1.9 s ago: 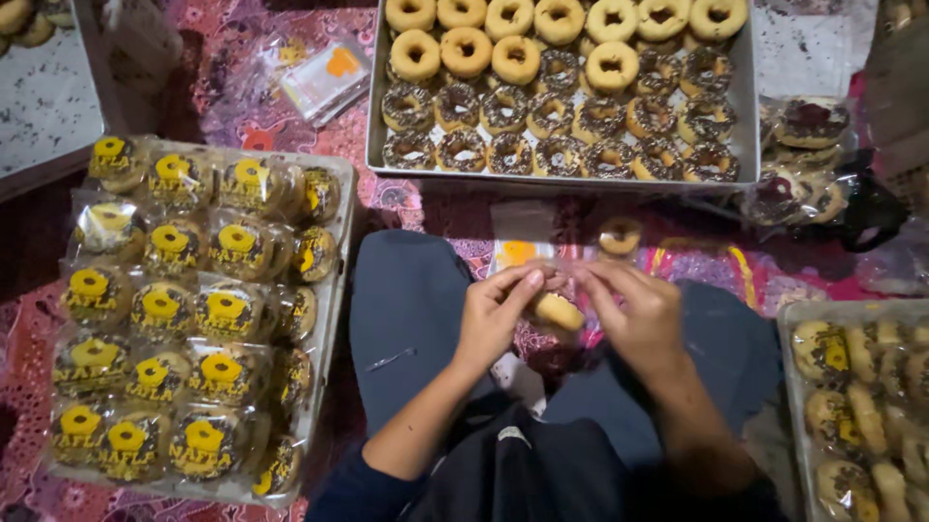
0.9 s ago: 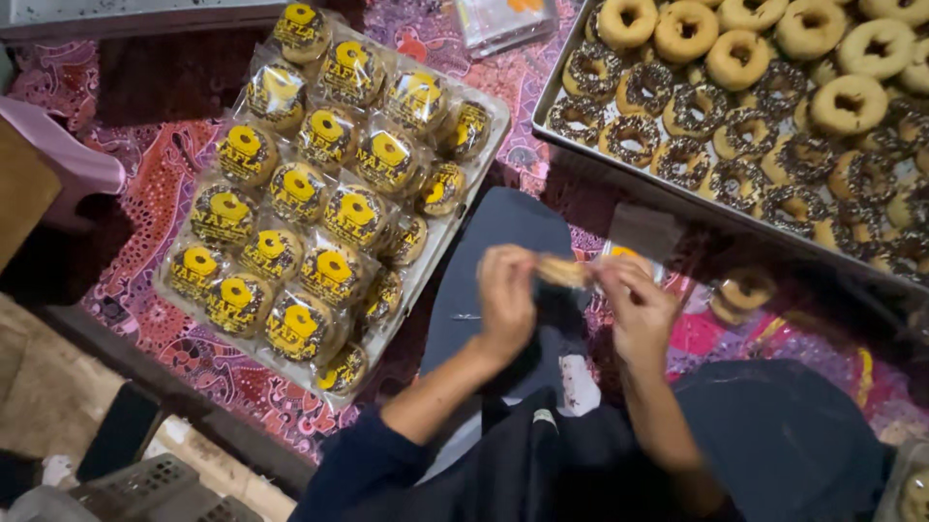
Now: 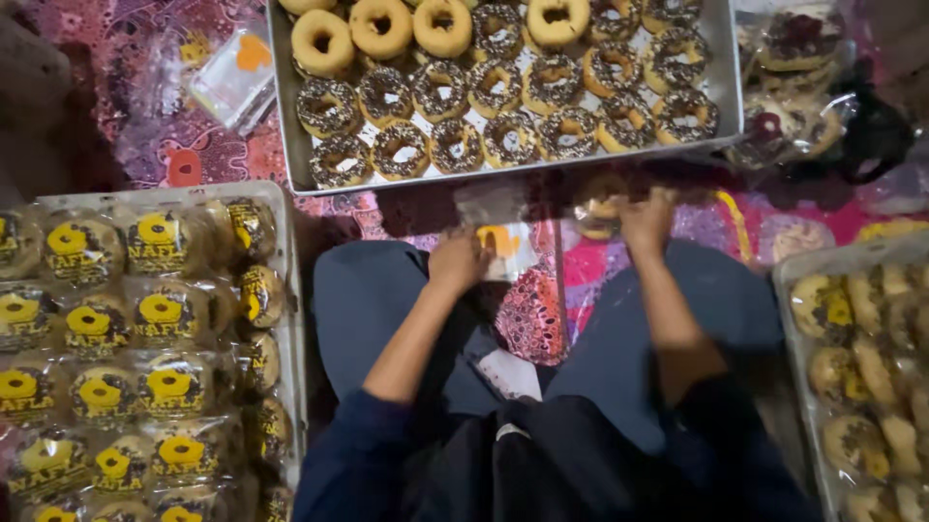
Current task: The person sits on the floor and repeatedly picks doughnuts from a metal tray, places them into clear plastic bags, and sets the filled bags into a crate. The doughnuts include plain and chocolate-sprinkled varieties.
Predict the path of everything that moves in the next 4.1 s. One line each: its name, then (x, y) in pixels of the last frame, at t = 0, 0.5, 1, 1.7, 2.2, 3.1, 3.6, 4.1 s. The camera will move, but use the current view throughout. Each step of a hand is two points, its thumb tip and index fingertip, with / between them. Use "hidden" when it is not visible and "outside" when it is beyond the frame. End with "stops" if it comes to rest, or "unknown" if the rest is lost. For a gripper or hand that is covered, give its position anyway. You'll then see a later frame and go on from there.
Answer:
chocolate-sprinkled doughnut: (557, 17) (557, 17) (539, 16) (522, 279) (498, 300) (496, 413) (405, 313) (563, 220)
clear bag with yellow logo: hidden hidden (401, 246) (500, 250) (495, 309) (492, 416) (406, 316) (565, 220)
left hand: (487, 250)/(474, 226) (482, 263)/(461, 234) (369, 234)/(401, 221) (479, 241)/(497, 213) (504, 315)/(504, 287) (465, 364)/(486, 340) (389, 339)/(380, 334) (550, 229)/(534, 216)
right hand: (619, 197)/(645, 189) (470, 232)/(473, 224) (505, 102)/(516, 77) (555, 283)/(539, 250) (526, 306)/(524, 287) (493, 384)/(488, 364) (432, 306)/(434, 303) (570, 220)/(580, 208)

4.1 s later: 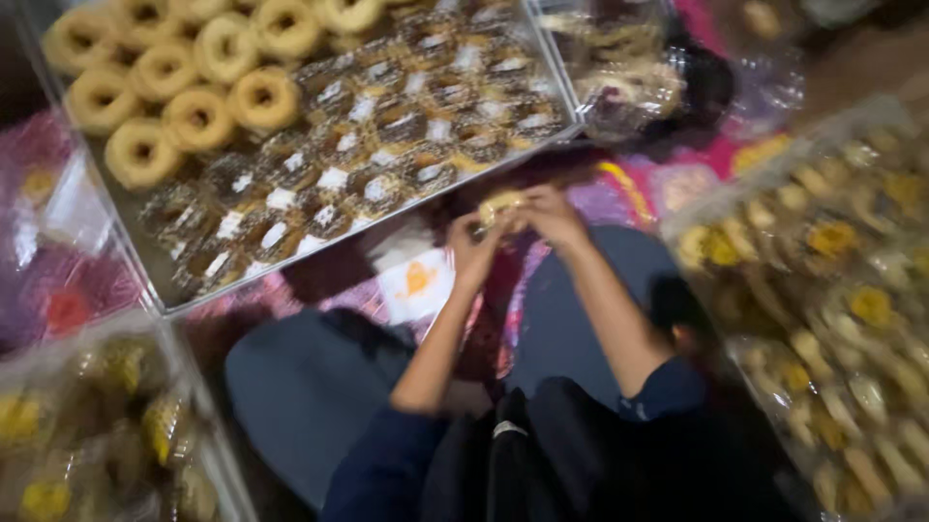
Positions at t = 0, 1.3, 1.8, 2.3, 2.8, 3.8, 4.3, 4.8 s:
bagged doughnut: hidden (522, 201) (499, 201) (814, 402) hidden hidden hidden hidden
left hand: (490, 226)/(472, 216) (498, 193)/(474, 218) (488, 195)/(491, 198) (651, 373)/(687, 386) (530, 337)/(552, 334) (430, 286)/(445, 301) (437, 264)/(421, 272) (427, 275)/(402, 259)
right hand: (507, 212)/(514, 196) (807, 272)/(829, 245) (531, 192)/(534, 176) (810, 440)/(789, 364) outside unknown

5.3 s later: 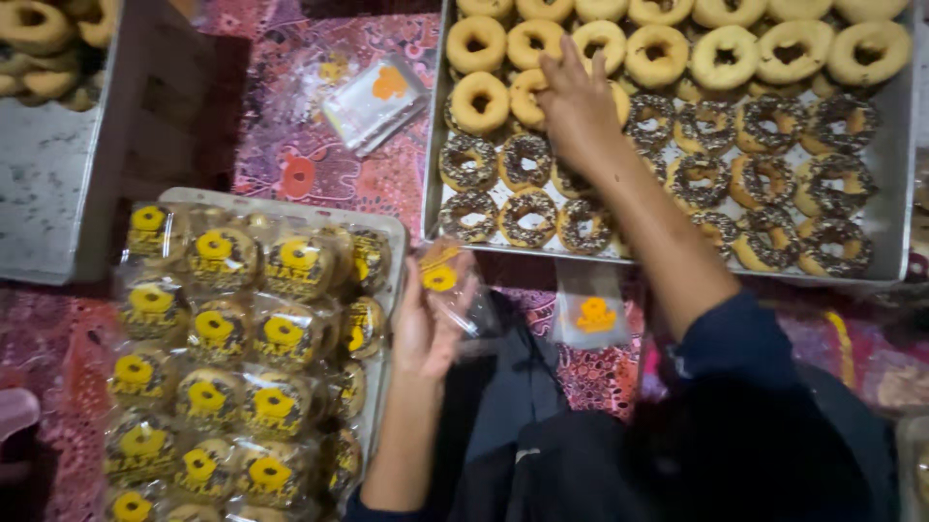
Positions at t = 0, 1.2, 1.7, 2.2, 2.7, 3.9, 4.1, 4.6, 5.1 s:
chocolate-sprinkled doughnut: (537, 99) (614, 314) (642, 467) (583, 460) (463, 386) (674, 293) stops
clear bag with yellow logo: (453, 287) (630, 374) (637, 507) (574, 492) (457, 403) (674, 296) stops
chocolate-sprinkled doughnut: (479, 103) (479, 103) (479, 103) (479, 103) (479, 103) (479, 103) (479, 103) (573, 207) (576, 371)
clear bag with yellow logo: hidden hidden hidden hidden hidden hidden (470, 310) (408, 356) outside
left hand: (407, 260)/(440, 240) (645, 390)/(617, 322) (631, 466)/(636, 462) (561, 453)/(583, 428) (434, 413)/(433, 407) (565, 304)/(537, 277) (469, 303)/(496, 296) (427, 285)/(457, 269) (580, 369)/(581, 333)
right hand: (547, 132)/(545, 105) (671, 423)/(707, 386) (661, 454)/(657, 434) (586, 432)/(581, 413) (492, 381)/(498, 380) (577, 323)/(572, 305) (530, 353)/(511, 330) (575, 236)/(561, 216) (624, 380)/(609, 342)

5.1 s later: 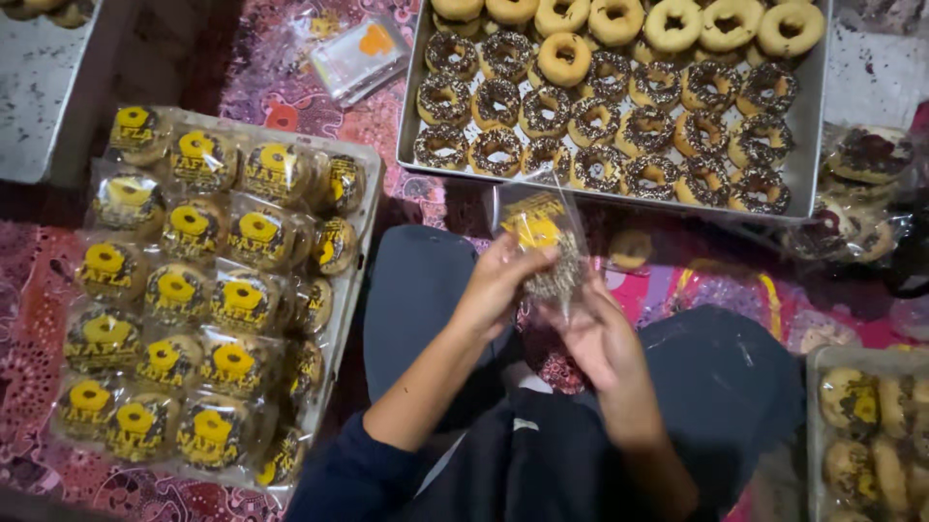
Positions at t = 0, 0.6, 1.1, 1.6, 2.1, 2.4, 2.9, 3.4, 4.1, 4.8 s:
chocolate-sprinkled doughnut: (549, 261) (592, 360) (524, 329) (476, 306) (640, 261) (647, 253) stops
clear bag with yellow logo: (540, 244) (601, 354) (526, 327) (479, 309) (637, 264) (645, 256) stops
chocolate-sprinkled doughnut: (563, 58) (563, 58) (563, 58) (563, 58) (563, 58) (563, 58) (563, 58) (605, 140) (578, 268) (593, 409)
clear bag with yellow logo: hidden hidden hidden hidden hidden hidden (480, 244) (481, 218) (577, 268) (594, 398)
left hand: (552, 257)/(553, 234) (581, 310)/(595, 298) (593, 393)/(612, 384) (451, 347)/(446, 345) (541, 298)/(538, 270) (557, 276)/(560, 253) (459, 231)/(482, 227) (446, 221)/(479, 214) (572, 272)/(586, 271) (563, 343)/(575, 326)
right hand: (589, 286)/(576, 262) (626, 321)/(624, 299) (585, 391)/(571, 343) (512, 332)/(509, 331) (629, 267)/(640, 269) (562, 269)/(567, 268) (513, 277)/(503, 253) (608, 133)/(599, 136) (590, 314)/(630, 260) (607, 359)/(603, 369)

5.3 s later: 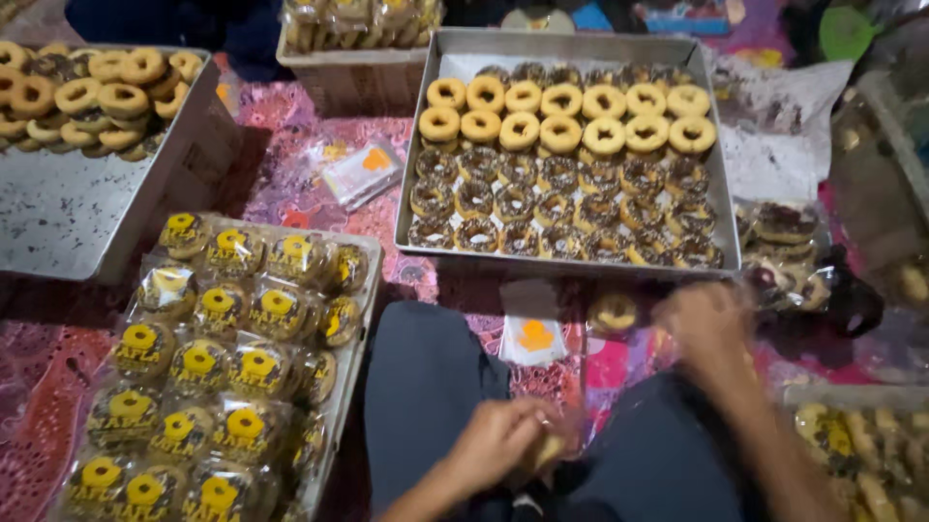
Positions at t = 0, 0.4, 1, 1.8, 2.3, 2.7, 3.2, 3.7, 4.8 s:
chocolate-sprinkled doughnut: (547, 447) (545, 432) (476, 387) (622, 305) stops
clear bag with yellow logo: (549, 439) (544, 433) (474, 395) (621, 309) stops
chocolate-sprinkled doughnut: (560, 133) (560, 133) (560, 133) (560, 133) (576, 128) (572, 265) (548, 341) (521, 320) (536, 450)
clear bag with yellow logo: hidden hidden hidden hidden (441, 327) (475, 300) (532, 310) (519, 324) (536, 457)
left hand: (546, 429)/(557, 428) (527, 396)/(548, 384) (452, 422)/(448, 408) (525, 343)/(508, 310) (430, 312)/(450, 308) (454, 280)/(480, 276) (529, 299)/(544, 287) (536, 331)/(532, 317) (517, 382)/(538, 378)
right hand: (625, 383)/(626, 363) (532, 441)/(529, 431) (492, 402)/(495, 388) (524, 312)/(526, 308) (578, 169)/(568, 140) (592, 268)/(576, 251) (578, 363)/(568, 331) (558, 363)/(571, 338) (546, 435)/(545, 425)

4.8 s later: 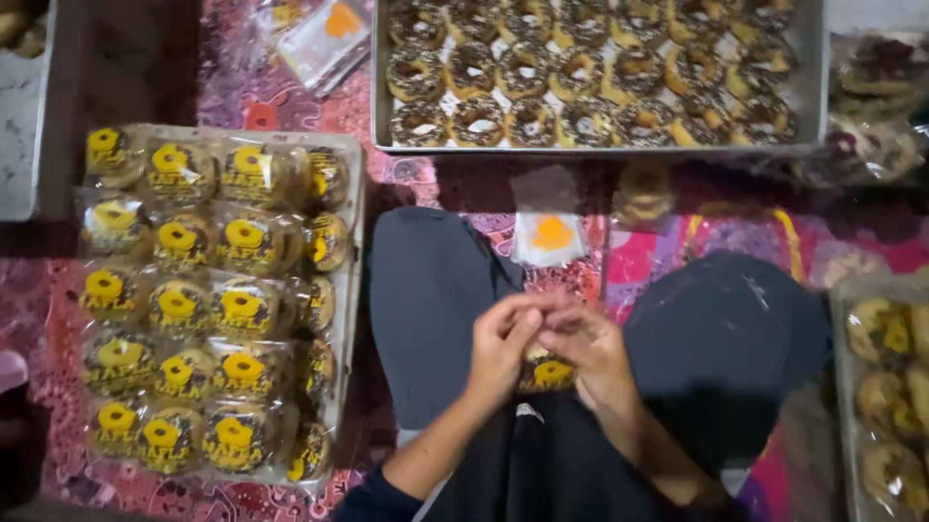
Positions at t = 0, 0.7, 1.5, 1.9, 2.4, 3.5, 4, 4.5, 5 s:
chocolate-sprinkled doughnut: (546, 368) (434, 293) (608, 288) (628, 324) (674, 432) hidden hidden hidden hidden
clear bag with yellow logo: (546, 368) (431, 289) (655, 285) (680, 327) (722, 444) hidden hidden hidden hidden
left hand: (522, 297)/(546, 288) (406, 303)/(408, 303) (649, 270)/(673, 276) (687, 319)/(721, 341) (713, 403)/(731, 443) (670, 250)/(668, 243) (653, 357)/(675, 346) (674, 422)/(692, 381) (633, 366)/(640, 348)
right hand: (556, 340)/(555, 329) (458, 275)/(460, 279) (744, 297)/(758, 246) (751, 381)/(812, 348) (770, 473)/(803, 430) (773, 353)/(756, 300) (713, 387)/(732, 328) (796, 495)/(811, 464) outside

